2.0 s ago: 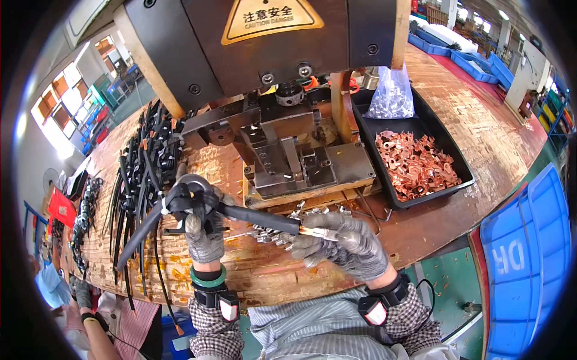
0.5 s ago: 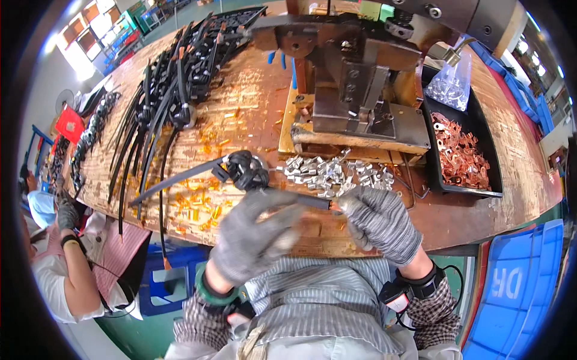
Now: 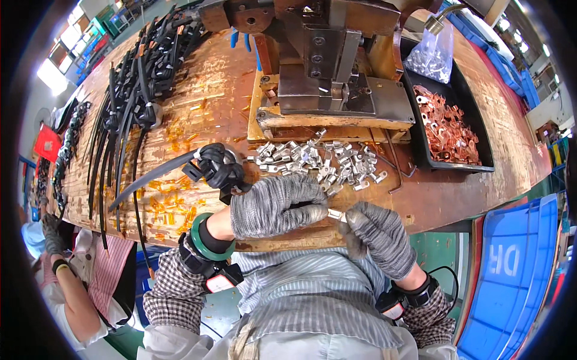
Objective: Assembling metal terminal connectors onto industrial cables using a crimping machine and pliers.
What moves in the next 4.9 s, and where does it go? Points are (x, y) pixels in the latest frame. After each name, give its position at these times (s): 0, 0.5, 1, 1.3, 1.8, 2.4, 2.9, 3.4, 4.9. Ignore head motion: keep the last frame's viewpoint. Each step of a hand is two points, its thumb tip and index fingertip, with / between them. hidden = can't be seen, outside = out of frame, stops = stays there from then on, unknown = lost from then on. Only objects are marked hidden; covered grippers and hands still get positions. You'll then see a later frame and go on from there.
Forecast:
black cable with knotted ring core: (219, 167) (217, 171) (214, 173) (215, 172) (216, 170) (213, 173) (215, 173) (184, 163) (143, 169)
left hand: (318, 217)/(318, 209) (315, 215)/(316, 208) (313, 218)/(315, 212) (314, 214)/(318, 204) (314, 215)/(322, 205) (322, 219)/(331, 199) (217, 183)/(209, 166) (197, 177)/(193, 147) (306, 222)/(310, 187)
right hand: (351, 217)/(343, 229) (344, 217)/(341, 220) (339, 222)/(344, 220) (344, 214)/(342, 214) (345, 218)/(345, 217) (340, 204)/(339, 208) (333, 203)/(331, 211) (343, 215)/(334, 218) (322, 218)/(313, 197)

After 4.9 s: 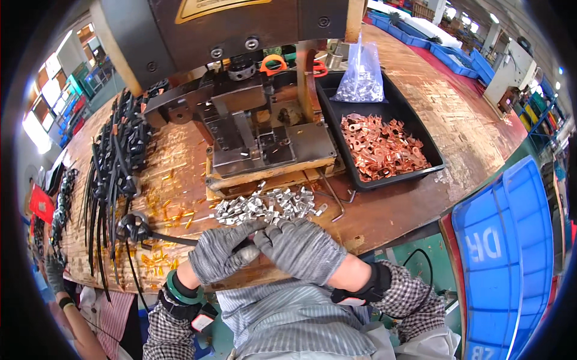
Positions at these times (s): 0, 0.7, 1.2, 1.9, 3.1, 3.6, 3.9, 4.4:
black cable with knotted ring core: (134, 227) (137, 221) (139, 222) (143, 221) (135, 224) (134, 213) (136, 204) (135, 206)
copper ring terminal: hidden hidden hidden (306, 229) (303, 240) (299, 239) (298, 235) (287, 224)
left hand: (258, 256)/(259, 228) (275, 237)/(282, 219) (284, 232)/(294, 210) (281, 247)/(285, 233) (127, 232)/(125, 234) (145, 216)/(142, 218) (142, 215)/(139, 215) (233, 234)/(234, 233)
right hand: (273, 252)/(263, 236) (373, 152)/(377, 145) (373, 147)/(374, 146) (315, 229)/(308, 221) (311, 237)/(307, 231) (308, 238)/(305, 231) (305, 234)/(302, 227) (299, 219)/(294, 212)

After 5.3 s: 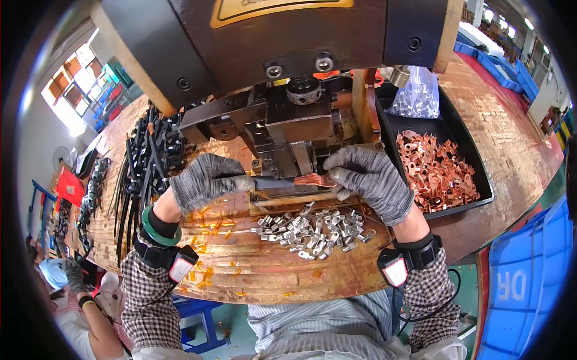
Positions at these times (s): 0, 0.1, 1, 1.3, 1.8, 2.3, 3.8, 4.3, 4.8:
black cable with knotted ring core: (180, 184) (181, 182) (172, 221) (166, 222) (168, 217) (104, 196) (105, 147) (100, 153) (103, 155)
copper ring terminal: (317, 180) (316, 178) (330, 230) (339, 237) (335, 245) (345, 226) (317, 165) (298, 170) (298, 170)
left hand: (244, 191)/(246, 183) (246, 187)/(244, 182) (275, 234)/(274, 230) (227, 238)/(221, 226) (178, 214)/(174, 211) (120, 201)/(102, 184) (115, 153)/(104, 146) (117, 154)/(108, 149) (121, 155)/(112, 150)
right hand: (337, 174)/(329, 165) (335, 170)/(327, 162) (341, 235)/(331, 222) (349, 236)/(346, 229) (347, 243)/(344, 235) (358, 221)/(350, 214) (330, 159)/(326, 157) (356, 144)/(350, 146) (366, 141)/(363, 140)

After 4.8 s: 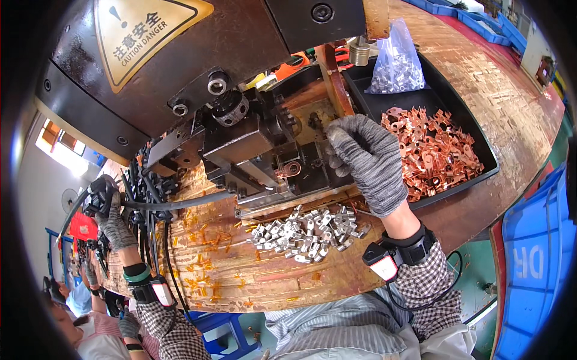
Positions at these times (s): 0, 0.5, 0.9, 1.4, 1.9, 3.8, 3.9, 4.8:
black cable with knotted ring core: (101, 195) (107, 212) (109, 214) (145, 232) (176, 235) (102, 227) (102, 225) (109, 229)
copper ring terminal: (288, 170) (296, 235) (324, 241) (319, 247) (341, 242) (298, 186) (296, 185) (283, 170)
left hand: (117, 192)/(108, 189) (117, 216)/(111, 208) (117, 219)/(114, 210) (152, 227)/(148, 221) (264, 257)/(260, 241) (117, 233)/(112, 218) (117, 232)/(113, 217) (115, 237)/(112, 224)
right hand: (335, 134)/(332, 133) (323, 177)/(327, 173) (335, 219)/(342, 209) (323, 244)/(316, 240) (338, 244)/(335, 235) (316, 179)/(313, 171) (313, 177)/(311, 170) (293, 166)/(293, 162)

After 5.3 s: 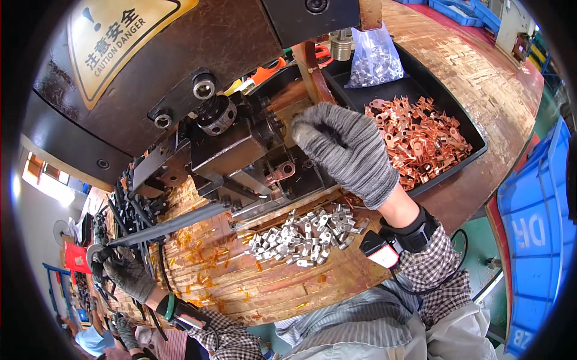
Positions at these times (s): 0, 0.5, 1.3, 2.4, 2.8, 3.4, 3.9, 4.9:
black cable with knotted ring core: (100, 257) (101, 246) (102, 244) (104, 240) stops
copper ring terminal: (282, 172) (287, 169) (282, 174) (285, 170) (285, 171) (282, 173) (284, 172) (295, 168)
left hand: (112, 261)/(107, 248) (109, 256)/(105, 242) (110, 250)/(107, 238) (110, 249)/(109, 237) (111, 249)/(109, 237) (111, 251)/(109, 239) (110, 253)/(109, 242) (117, 248)/(113, 235)
right hand: (301, 134)/(302, 128) (289, 107)/(293, 88) (295, 163)/(295, 157) (294, 155)/(297, 146) (237, 133)/(236, 94) (237, 146)/(218, 116) (223, 153)/(256, 96) (389, 143)/(383, 121)

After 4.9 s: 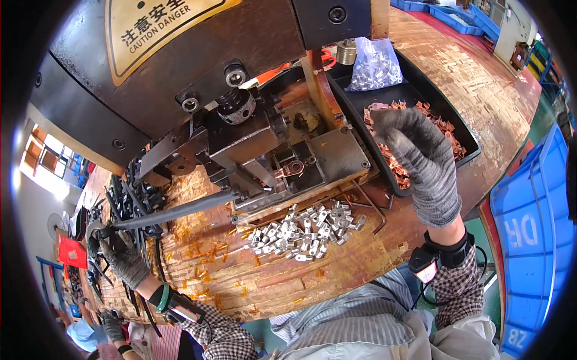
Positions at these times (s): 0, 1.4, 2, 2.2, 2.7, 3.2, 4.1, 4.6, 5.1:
black cable with knotted ring core: (101, 236) (135, 279) (139, 282) (136, 285) (134, 294) (165, 269) (55, 284) (236, 302) (266, 313)
copper ring terminal: (291, 168) (340, 273) (357, 285) (357, 286) (354, 301) (384, 282) hidden hidden (122, 258)
round metal press adjustment collar: (236, 107) (236, 107) (236, 107) (236, 107) (236, 107) (250, 100) (216, 152) stops
left hand: (112, 243)/(108, 230) (139, 262)/(139, 254) (137, 262)/(136, 254) (136, 264)/(134, 253) (138, 268)/(139, 260) (171, 271)/(169, 264) (70, 287)/(47, 272) (220, 296)/(225, 277) (249, 312)/(250, 295)
right hand: (388, 141)/(383, 121) (337, 287)/(337, 283) (368, 261)/(351, 276) (365, 268)/(349, 278) (361, 299)/(356, 302) (273, 128)/(291, 96) (358, 194)/(346, 174) (292, 318)/(266, 309) (290, 318)/(292, 305)

